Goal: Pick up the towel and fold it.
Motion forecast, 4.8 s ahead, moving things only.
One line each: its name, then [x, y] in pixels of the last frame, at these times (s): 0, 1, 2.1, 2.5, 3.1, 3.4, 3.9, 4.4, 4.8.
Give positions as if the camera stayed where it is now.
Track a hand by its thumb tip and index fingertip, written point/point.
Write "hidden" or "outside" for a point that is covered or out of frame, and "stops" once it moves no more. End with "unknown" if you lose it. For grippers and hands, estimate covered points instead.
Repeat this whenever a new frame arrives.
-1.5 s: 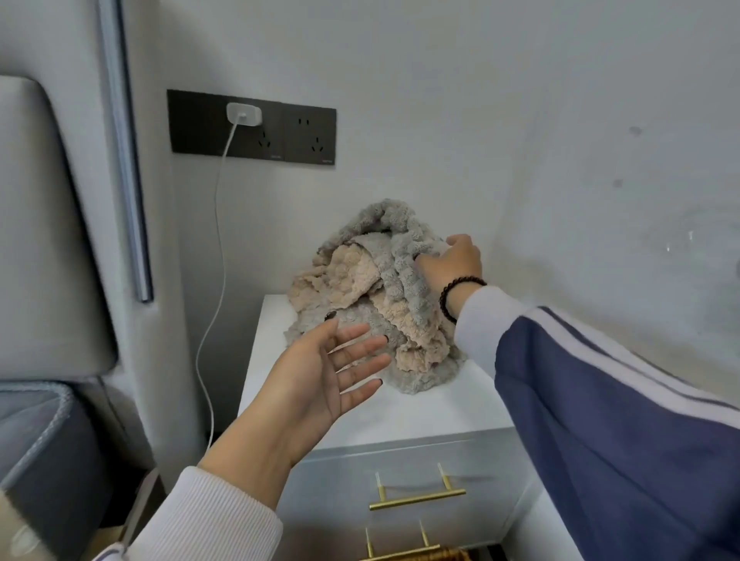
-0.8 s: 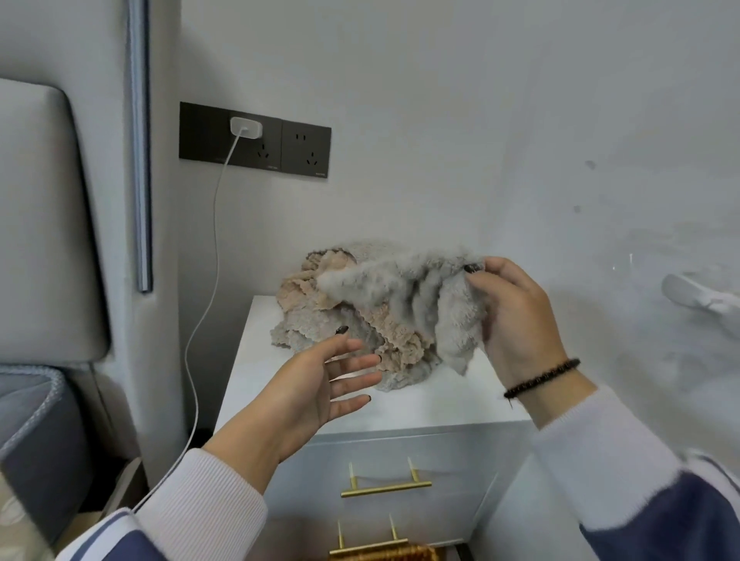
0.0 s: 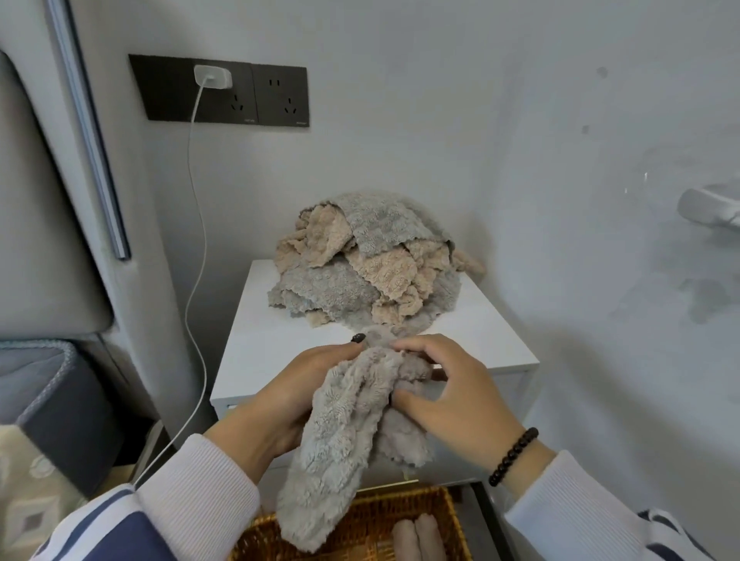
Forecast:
grey textured towel: [347, 428] [413, 405] [347, 375] [355, 335] [351, 355] [354, 361] [353, 360] [351, 349] [352, 350]
left hand: [368, 349]/[386, 368] [370, 375]/[358, 341] [281, 318]/[261, 340] [281, 291]/[292, 293] [269, 329]/[274, 317] [276, 363]/[290, 335] [275, 361]/[280, 333] [278, 352]/[280, 323] [271, 360]/[279, 328]
right hand: [384, 389]/[385, 349] [453, 322]/[479, 341] [426, 296]/[419, 304] [409, 268]/[409, 261] [421, 343]/[435, 333] [431, 345]/[436, 328] [440, 342]/[441, 342] [424, 324]/[424, 313] [436, 324]/[433, 309]

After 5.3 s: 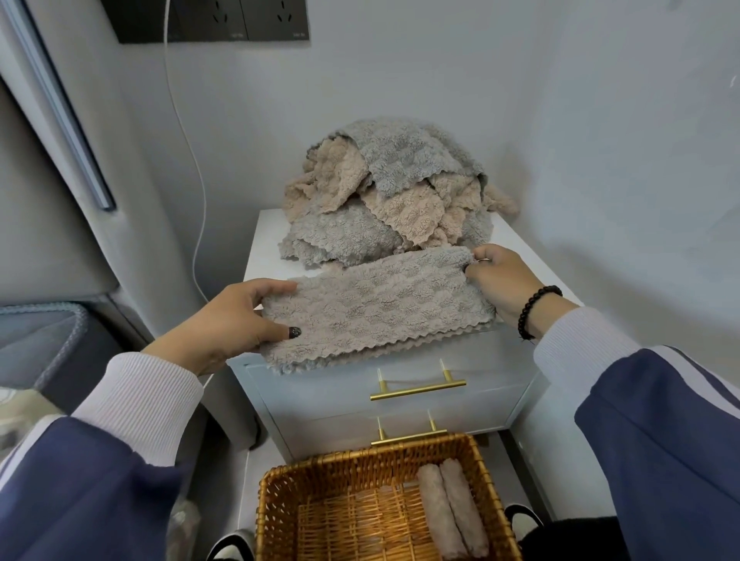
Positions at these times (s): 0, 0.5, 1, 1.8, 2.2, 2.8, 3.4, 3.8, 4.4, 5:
grey textured towel: [379, 305] [379, 309] [378, 310] [378, 311] [375, 312] [367, 312] [366, 313] [374, 312] [412, 326] [424, 359]
left hand: [297, 336]/[304, 289] [303, 339]/[304, 289] [297, 336]/[302, 289] [301, 326]/[298, 284] [276, 300]/[275, 280] [336, 305]/[323, 267] [307, 296]/[287, 274] [303, 297]/[269, 291] [327, 323]/[320, 315] [310, 318]/[328, 321]
right hand: [469, 270]/[461, 263] [469, 277]/[467, 265] [475, 290]/[477, 290] [474, 295]/[480, 287] [470, 272]/[467, 260] [378, 300]/[365, 270] [417, 285]/[430, 252] [437, 280]/[452, 275] [495, 295]/[502, 283] [531, 306]/[554, 324]

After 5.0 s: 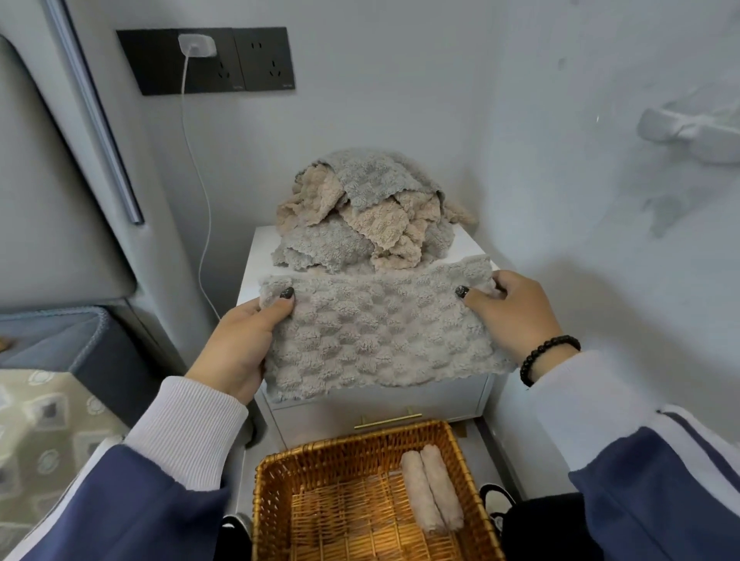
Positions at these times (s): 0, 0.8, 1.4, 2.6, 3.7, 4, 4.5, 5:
grey textured towel: [382, 329] [380, 308] [387, 316] [365, 337] [375, 315] [383, 322] [406, 348] [403, 327]
left hand: [294, 298]/[308, 303] [283, 277]/[292, 278] [309, 285]/[307, 293] [349, 301]/[379, 310] [356, 317]/[361, 302] [349, 307]/[353, 293] [388, 345]/[388, 335] [374, 325]/[384, 315]
right hand: [462, 287]/[478, 299] [466, 260]/[463, 266] [469, 274]/[470, 278] [356, 353]/[355, 288] [397, 309]/[411, 298] [417, 331]/[413, 300] [424, 315]/[427, 281] [414, 324]/[412, 323]

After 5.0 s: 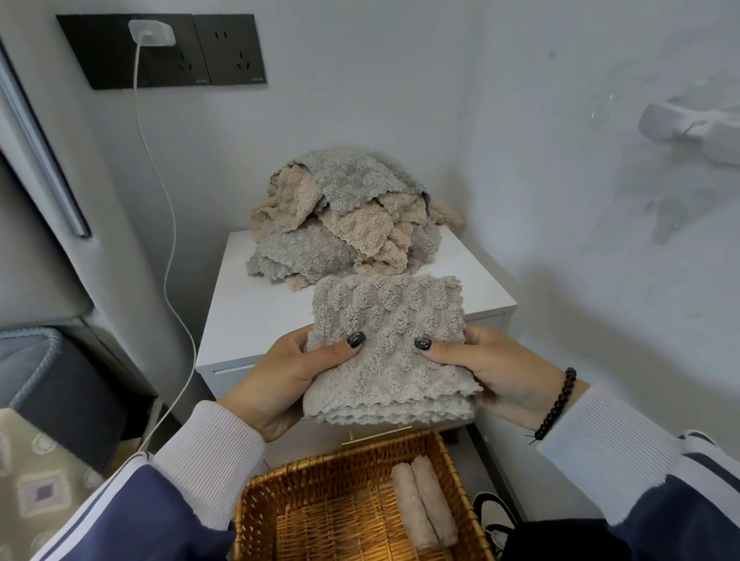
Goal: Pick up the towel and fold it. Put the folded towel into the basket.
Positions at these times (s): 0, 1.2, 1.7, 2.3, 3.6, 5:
grey textured towel: [390, 349] [401, 372] [400, 412] [400, 460] outside outside
left hand: [357, 349]/[369, 335] [331, 360]/[373, 352] [383, 435]/[377, 366] [367, 460]/[370, 435] outside/[454, 538] [439, 546]/[451, 533]
right hand: [402, 349]/[399, 342] [446, 325]/[427, 349] [417, 421]/[411, 359] [429, 470]/[426, 447] outside outside

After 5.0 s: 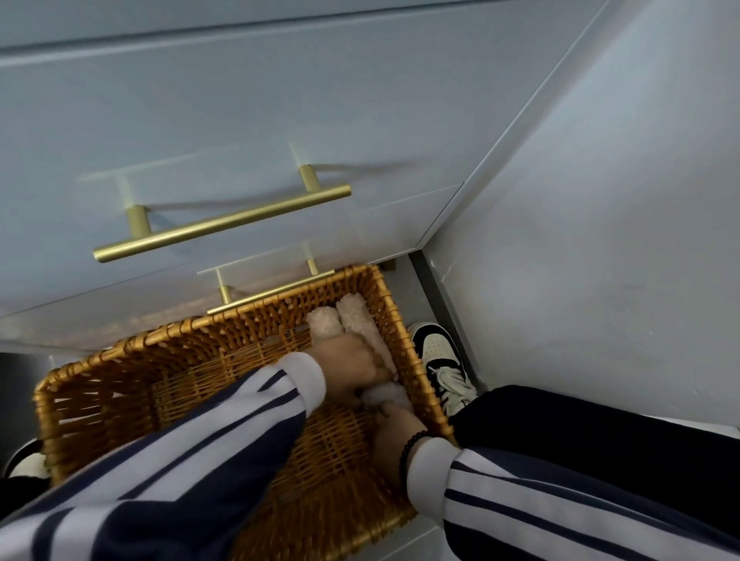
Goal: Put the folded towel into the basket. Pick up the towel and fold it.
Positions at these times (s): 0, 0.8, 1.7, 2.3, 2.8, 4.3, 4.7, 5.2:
grey textured towel: [386, 405] [385, 388] [387, 384] [389, 388] [400, 455] stops
rolled beige towel: [326, 326] [337, 373] [332, 363] [334, 353] [328, 349] [329, 336] stops
rolled beige towel: [362, 324] [369, 346] [357, 336] [362, 333] stops
left hand: [370, 397]/[383, 377] [337, 345]/[370, 324] [321, 360]/[336, 339] [334, 354]/[354, 343] [325, 331]/[288, 331] [324, 368]/[313, 351] [253, 426]/[251, 369] unknown
right hand: [378, 452]/[365, 434] [374, 445]/[360, 408] [376, 447]/[361, 405] [374, 443]/[367, 414] [374, 426]/[384, 416] [410, 441]/[395, 411] [357, 392]/[359, 350] [120, 208]/[228, 185]

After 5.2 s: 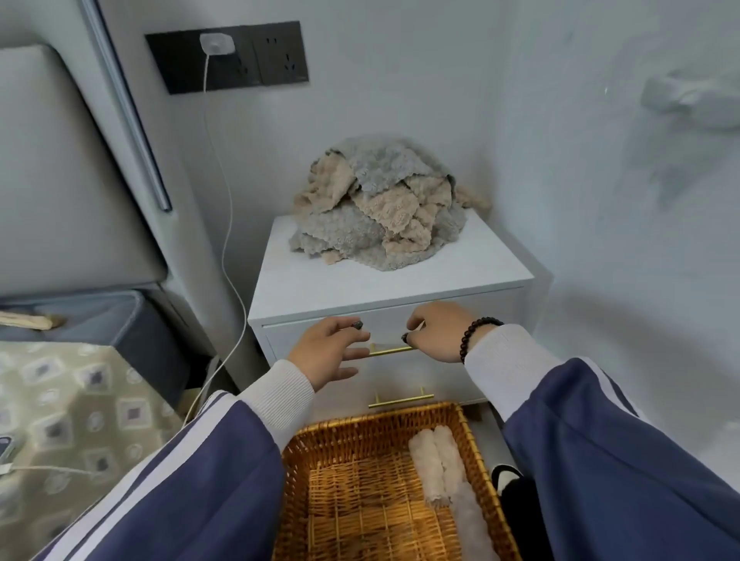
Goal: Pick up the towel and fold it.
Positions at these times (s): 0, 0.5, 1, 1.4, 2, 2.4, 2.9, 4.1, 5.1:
second grey textured towel: [383, 161] [383, 161] [371, 156] [363, 156] [370, 152] [371, 103] [381, 295] [313, 297] [355, 314]
loose beige towel: [327, 183] [327, 183] [327, 183] [327, 183] [327, 183] [342, 169] [290, 226] [348, 130] [361, 160]
left hand: [361, 328]/[362, 319] [322, 241]/[332, 234] [305, 227]/[320, 224] [319, 235]/[329, 227] [325, 229]/[334, 219] [326, 225]/[333, 216] [350, 255]/[349, 257] [289, 256]/[300, 244] [302, 280]/[306, 277]
right hand: [403, 331]/[411, 333] [396, 248]/[386, 249] [371, 212]/[369, 189] [383, 162]/[380, 154] [375, 205]/[371, 171] [396, 75]/[386, 61] [347, 295]/[335, 262] [371, 80]/[377, 81] [415, 257]/[424, 257]

